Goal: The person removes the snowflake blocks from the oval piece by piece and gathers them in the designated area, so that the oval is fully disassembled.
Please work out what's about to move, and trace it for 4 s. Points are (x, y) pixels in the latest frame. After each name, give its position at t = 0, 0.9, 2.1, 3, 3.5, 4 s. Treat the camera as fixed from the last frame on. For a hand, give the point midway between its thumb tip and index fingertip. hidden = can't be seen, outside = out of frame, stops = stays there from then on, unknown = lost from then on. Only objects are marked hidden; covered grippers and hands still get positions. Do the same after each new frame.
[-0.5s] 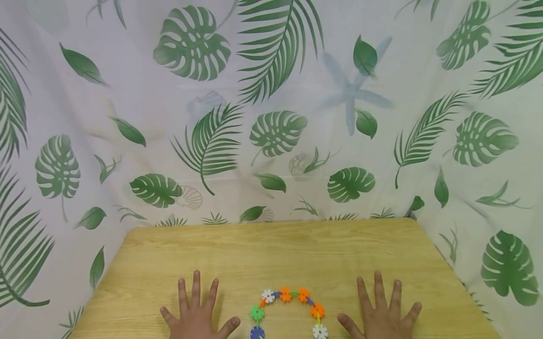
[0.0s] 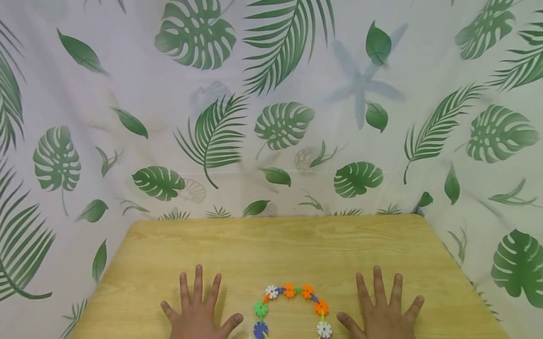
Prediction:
multicolored snowflake block oval: (292, 316) (291, 319) (287, 308) (287, 299) (284, 299) (277, 302)
orange snowflake block: hidden hidden (293, 315) (292, 303) (303, 301) (295, 309)
left hand: (242, 282) (281, 317) (294, 305) (293, 297) (286, 306) (291, 324)
right hand: (351, 282) outside (294, 304) (296, 295) (304, 291) (297, 300)

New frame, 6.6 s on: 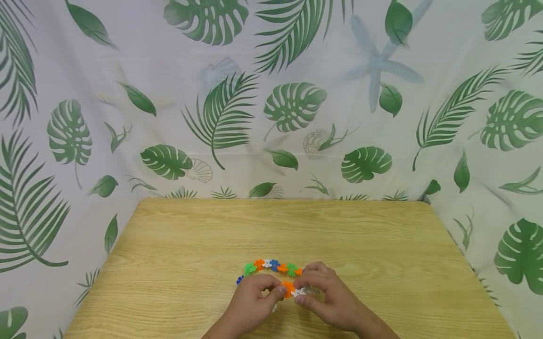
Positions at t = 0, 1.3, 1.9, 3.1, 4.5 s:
multicolored snowflake block oval: (275, 276) (291, 267) (293, 266) (290, 266) (292, 262)
orange snowflake block: (288, 289) (236, 261) (200, 257) (192, 260) (192, 264)
white snowflake block: (299, 293) (317, 275) (319, 277) (315, 279) (305, 275)
left hand: (294, 282) (248, 256) (212, 252) (204, 255) (305, 268)
right hand: (301, 283) (318, 269) (321, 269) (317, 271) (309, 266)

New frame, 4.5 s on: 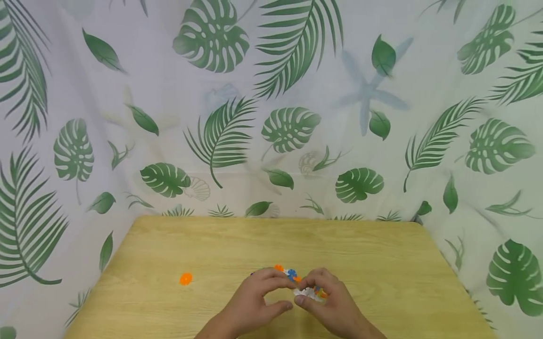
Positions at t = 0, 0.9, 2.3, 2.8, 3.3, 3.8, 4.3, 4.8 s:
white snowflake block: (300, 293) (292, 292) (257, 270) (238, 271) (212, 271) (191, 272) (173, 277) (173, 283)
white snowflake block: (311, 294) (299, 291) (314, 284) (313, 287) stops
left hand: (300, 286) (299, 282) (267, 263) (248, 260) (225, 259) (205, 258) (189, 263) (187, 269)
right hand: (304, 283) (303, 283) (316, 275) (315, 277) (315, 278) stops

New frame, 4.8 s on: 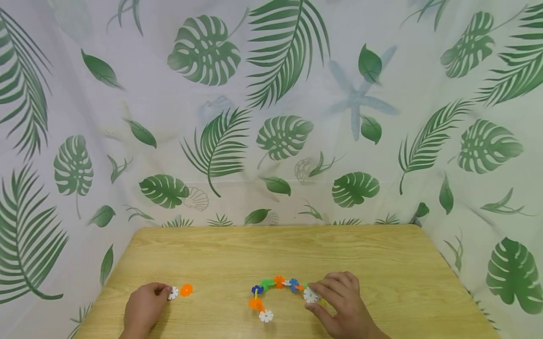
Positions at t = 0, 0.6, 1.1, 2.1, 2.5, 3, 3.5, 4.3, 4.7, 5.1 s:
white snowflake block: (311, 295) (307, 294) (305, 295) (296, 295) (295, 296) (290, 296) (288, 299) (263, 287) (247, 285) (232, 285)
left hand: (187, 279) (188, 277) (219, 269) (290, 283) (296, 282) (295, 282) (293, 283) (271, 273) (256, 270) (242, 271)
right hand: (313, 286) (310, 285) (308, 285) (300, 286) (298, 287) (297, 288) (300, 293) (307, 290) stops

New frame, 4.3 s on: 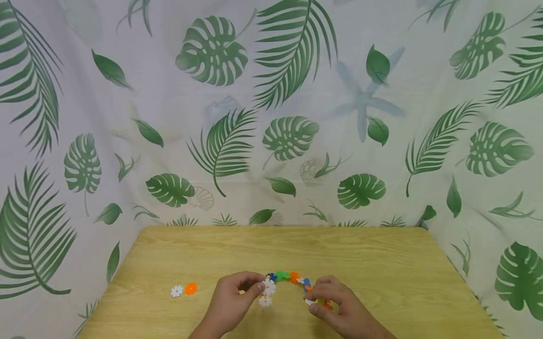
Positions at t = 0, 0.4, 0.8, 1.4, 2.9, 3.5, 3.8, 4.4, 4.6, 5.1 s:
white snowflake block: (268, 287) (252, 285) (237, 285) (219, 282) (213, 285) stops
white snowflake block: (310, 302) (308, 305) (308, 306) (306, 306) (305, 307) (304, 305) (303, 305) (296, 307) stops
left hand: (276, 273) (260, 270) (247, 271) (231, 270) (225, 273) (244, 265) (269, 273) (304, 295) (304, 298) (302, 294)

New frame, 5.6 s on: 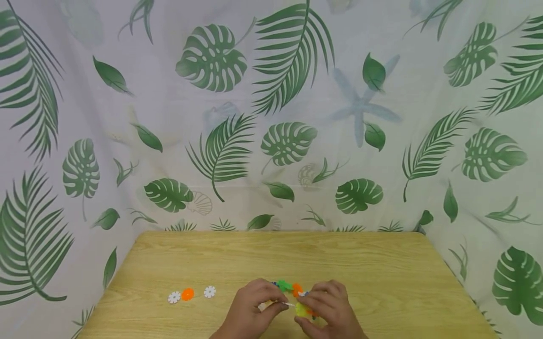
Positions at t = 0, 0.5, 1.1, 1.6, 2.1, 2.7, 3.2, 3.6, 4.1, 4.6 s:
white snowflake block: (288, 304) (271, 294) (247, 300) (225, 312) (213, 311) stops
left hand: (295, 293) (280, 285) (256, 287) (237, 296) (226, 297) (222, 298) (222, 299) (227, 290) (256, 288) (281, 293)

